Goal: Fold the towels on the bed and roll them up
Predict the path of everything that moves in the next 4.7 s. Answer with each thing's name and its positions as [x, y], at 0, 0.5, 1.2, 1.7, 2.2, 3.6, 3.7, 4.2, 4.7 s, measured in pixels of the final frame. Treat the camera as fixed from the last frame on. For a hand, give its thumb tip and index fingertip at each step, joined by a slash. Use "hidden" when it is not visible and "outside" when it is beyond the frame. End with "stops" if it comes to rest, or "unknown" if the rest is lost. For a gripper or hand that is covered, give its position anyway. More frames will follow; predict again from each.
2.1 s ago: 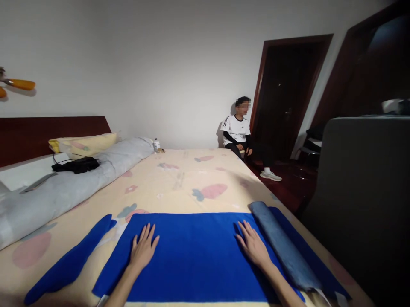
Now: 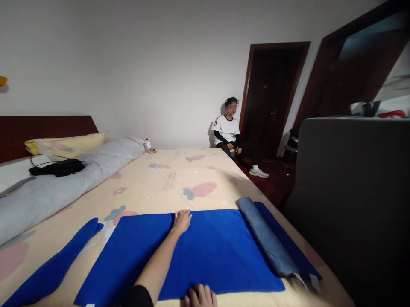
blue towel: [186, 254] [188, 254] [179, 246] [184, 217] [180, 214] [181, 205] [182, 201] [183, 186] [186, 241]
left hand: [191, 215]/[191, 212] [190, 213]/[187, 209] [172, 183]/[172, 184] [142, 177]/[141, 176] [141, 182]/[140, 176] [146, 168]/[145, 173] [149, 167]/[148, 170] [151, 184]/[151, 183] [145, 280]/[150, 277]

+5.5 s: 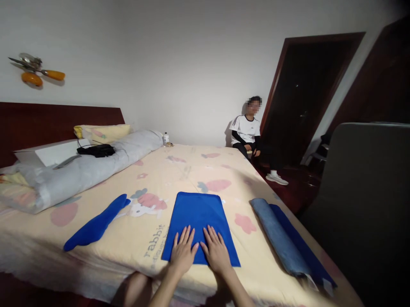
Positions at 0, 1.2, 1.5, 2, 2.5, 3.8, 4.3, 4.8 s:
left hand: [196, 242]/[194, 228] [188, 214]/[191, 205] [195, 206]/[196, 200] [179, 204]/[177, 196] [189, 260]/[194, 240] [165, 244]/[167, 241] [182, 263]/[196, 249] [163, 252]/[175, 246]
right hand: [202, 242]/[203, 228] [203, 217]/[202, 208] [199, 208]/[199, 202] [213, 205]/[219, 199] [216, 260]/[212, 240] [235, 246]/[232, 248] [220, 265]/[211, 253] [228, 258]/[222, 249]

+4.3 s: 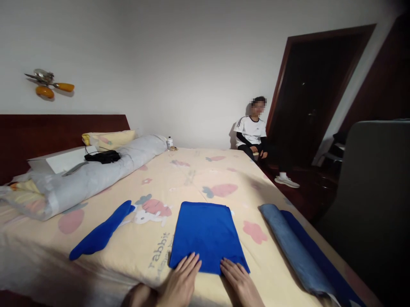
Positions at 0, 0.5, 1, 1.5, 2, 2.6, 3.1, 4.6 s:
left hand: [189, 276]/[202, 261] [168, 263]/[181, 257] [170, 247]/[176, 241] [196, 263]/[201, 244] [170, 254]/[182, 248] [181, 248]/[189, 233] [182, 257]/[188, 237] [171, 251]/[183, 237]
right hand: [229, 279]/[219, 266] [238, 272]/[231, 261] [242, 251]/[235, 241] [216, 267]/[211, 247] [242, 260]/[232, 250] [232, 250]/[225, 238] [236, 260]/[229, 242] [235, 252]/[227, 237]

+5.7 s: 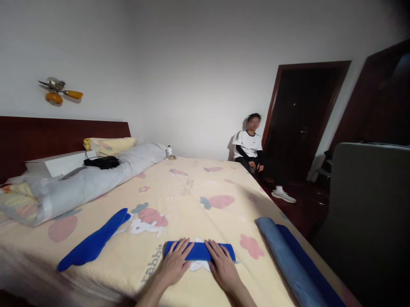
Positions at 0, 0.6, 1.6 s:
blue towel: [199, 252] [199, 246] [255, 214]
left hand: [187, 262]/[195, 242] [166, 254]/[177, 240] [205, 299]/[207, 282]
right hand: [210, 262]/[205, 243] [230, 251]/[221, 239] [263, 193]/[256, 185]

